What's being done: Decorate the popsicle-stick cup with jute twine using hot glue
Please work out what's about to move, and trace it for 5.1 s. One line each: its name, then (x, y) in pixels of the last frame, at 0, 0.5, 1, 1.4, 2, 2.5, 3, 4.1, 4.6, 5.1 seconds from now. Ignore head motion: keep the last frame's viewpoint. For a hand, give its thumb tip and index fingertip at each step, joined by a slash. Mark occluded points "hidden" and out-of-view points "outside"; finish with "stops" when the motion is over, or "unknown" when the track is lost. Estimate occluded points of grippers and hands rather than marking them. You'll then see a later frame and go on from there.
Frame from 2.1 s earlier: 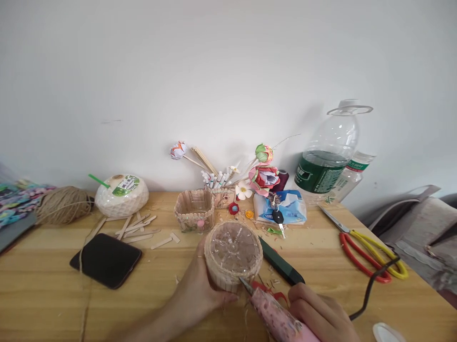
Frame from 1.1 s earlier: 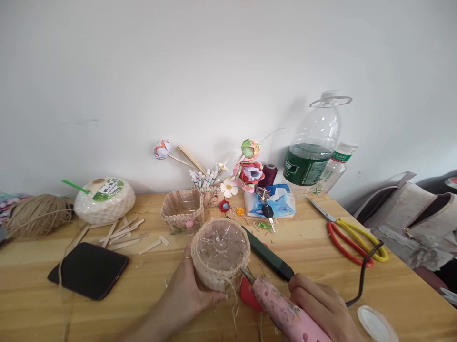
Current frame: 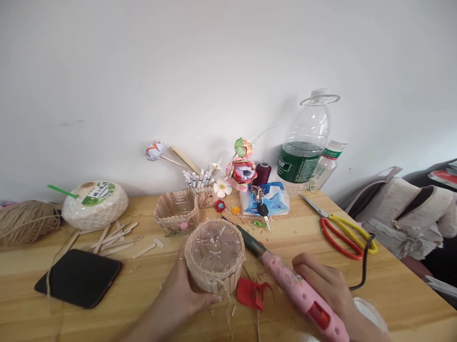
round popsicle-stick cup: (215, 258) (212, 257) (209, 259) (208, 259) (209, 260) (210, 261) (210, 265) (208, 331) (191, 333) (193, 286)
pink hot glue gun: (303, 295) (303, 241) (308, 243) stops
jute twine strand: (228, 310) (228, 310) (226, 296) (247, 258) (246, 252) (244, 247) (243, 253) outside (235, 317) (227, 305)
left hand: (218, 293)/(197, 237) (207, 289)/(196, 230) (208, 294)/(194, 228) (208, 295)/(195, 228) (209, 294)/(193, 232) (206, 298)/(192, 233) (204, 310)/(196, 236) outside/(216, 263) (150, 318)/(161, 287) (159, 330)/(180, 337)
right hand: (299, 277)/(296, 288) (311, 235)/(311, 229) (239, 339)/(230, 327) (251, 263)/(255, 277) (249, 250)/(252, 260) (246, 243)/(251, 253) (244, 245)/(248, 255) (227, 316)/(223, 264) (203, 335)/(221, 282) (206, 309)/(216, 282)

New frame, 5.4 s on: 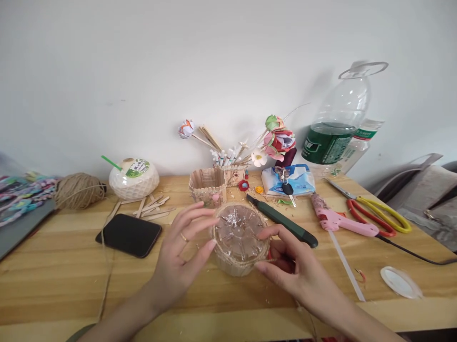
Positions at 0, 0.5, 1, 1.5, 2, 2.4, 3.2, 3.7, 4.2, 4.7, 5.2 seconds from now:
jute twine strand: (267, 261) (267, 264) (265, 263) (263, 265) (257, 263) (250, 265) (246, 261) (252, 264) (271, 270) outside (222, 304)
left hand: (210, 238)/(221, 222) (236, 262)/(228, 213) (232, 266)/(226, 215) (235, 263)/(223, 211) (238, 258)/(222, 215) (232, 260)/(221, 213) (230, 258)/(224, 207) (235, 260)/(221, 212) (223, 250)/(218, 209) (248, 269)/(260, 276) (208, 258)/(213, 265)
right hand: (254, 258)/(258, 244) (255, 262)/(257, 244) (255, 262)/(257, 244) (250, 262)/(256, 242) (252, 262)/(257, 241) (245, 259)/(257, 242) (246, 258)/(253, 237) (247, 264)/(252, 242) (284, 277)/(279, 263) (373, 223)/(360, 210) (350, 225)/(344, 211)

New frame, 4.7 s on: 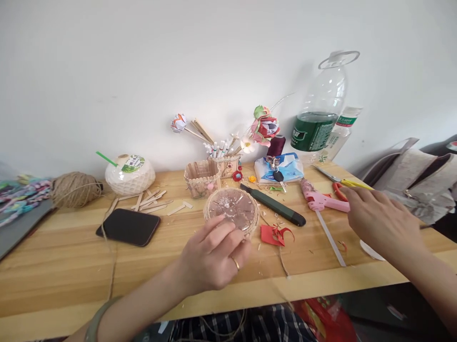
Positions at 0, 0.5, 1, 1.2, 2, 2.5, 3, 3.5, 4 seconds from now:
round popsicle-stick cup: (231, 218) (231, 218) (230, 217) (244, 216) (263, 212) (258, 210) (254, 209) stops
pink hot glue gun: (321, 200) (320, 202) (347, 231) (374, 261) (340, 279) (340, 275) (341, 271) (348, 270) (352, 268)
jute twine strand: (241, 318) (218, 267) (274, 262) stops
left hand: (241, 243)/(251, 246) (205, 235)/(209, 239) (234, 246)/(214, 189) (249, 241)/(225, 192) (272, 240)/(239, 194) (267, 238)/(236, 192) (262, 237)/(232, 192) (262, 237)/(229, 191) (261, 239)/(228, 192)
right hand: (352, 198)/(342, 188) (335, 203)/(330, 192) unknown

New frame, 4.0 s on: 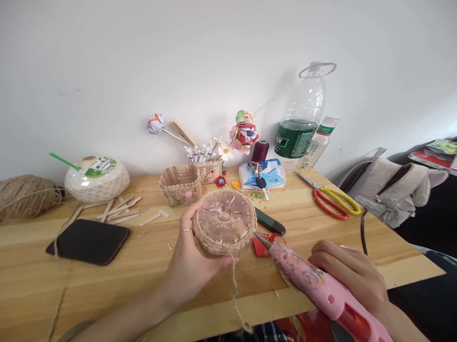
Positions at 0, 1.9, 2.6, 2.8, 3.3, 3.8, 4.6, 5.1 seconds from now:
round popsicle-stick cup: (225, 223) (208, 229) (209, 228) (209, 227) stops
pink hot glue gun: (323, 289) (302, 205) stops
jute twine strand: (235, 287) (220, 282) (230, 254) (232, 252) (237, 244) (237, 241) (237, 235) (242, 229)
left hand: (235, 254)/(203, 202) (198, 257)/(211, 253) (191, 259)/(211, 252) (182, 266)/(213, 254) (185, 265)/(212, 259) (201, 266)/(218, 258) (212, 265)/(227, 255) (206, 265)/(222, 256)
right hand: (318, 263)/(313, 277) (222, 316)/(219, 311) (242, 253)/(245, 272) (244, 249)/(245, 260) (244, 236)/(242, 223) (242, 236)/(234, 210) (242, 231)/(250, 234) (242, 228)/(239, 210)

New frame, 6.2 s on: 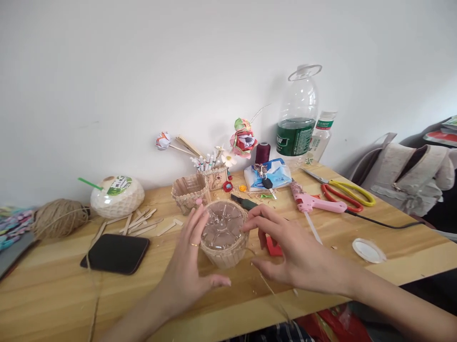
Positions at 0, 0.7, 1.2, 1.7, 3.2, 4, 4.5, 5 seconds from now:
round popsicle-stick cup: (224, 234) (232, 234) (231, 233) (237, 231) (241, 230) (239, 232) (236, 232) (233, 230)
pink hot glue gun: (312, 202) (312, 202) (306, 203) (360, 254) hidden (338, 274) (333, 266) (311, 204)
jute twine strand: (260, 271) (261, 283) stops
left hand: (228, 277)/(208, 213) (235, 268)/(212, 199) (236, 271)/(209, 201) (247, 264)/(214, 204) (250, 264)/(216, 207) (247, 262)/(215, 208) (245, 261)/(214, 208) (240, 258)/(212, 202)
right hand: (262, 260)/(242, 237) (332, 211)/(324, 202) (324, 206)/(315, 196) (342, 245)/(319, 228) unknown

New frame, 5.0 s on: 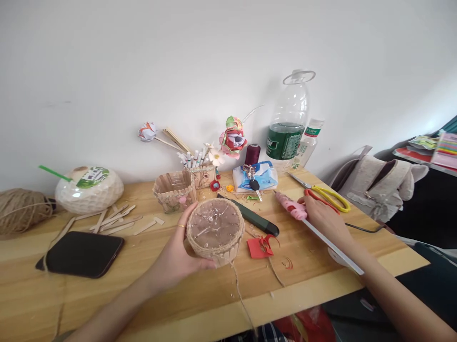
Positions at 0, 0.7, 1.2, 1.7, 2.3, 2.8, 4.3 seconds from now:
round popsicle-stick cup: (215, 232) (215, 228) (213, 229) (213, 230) (213, 230) (214, 229) (201, 238)
jute twine strand: (238, 288) (238, 288) (216, 246) (237, 243) (240, 239) (242, 232) (264, 289)
left hand: (219, 261)/(196, 201) (202, 253)/(208, 244) (202, 254)/(211, 249) (198, 253)/(209, 249) (197, 253)/(209, 251) (197, 253)/(211, 252) (161, 240)/(172, 234)
right hand: (301, 209)/(298, 206) (242, 293)/(235, 271) (229, 243)/(230, 261) (246, 238)/(252, 255) (247, 232)/(253, 246) (244, 226)/(250, 234) (231, 246)/(236, 252)

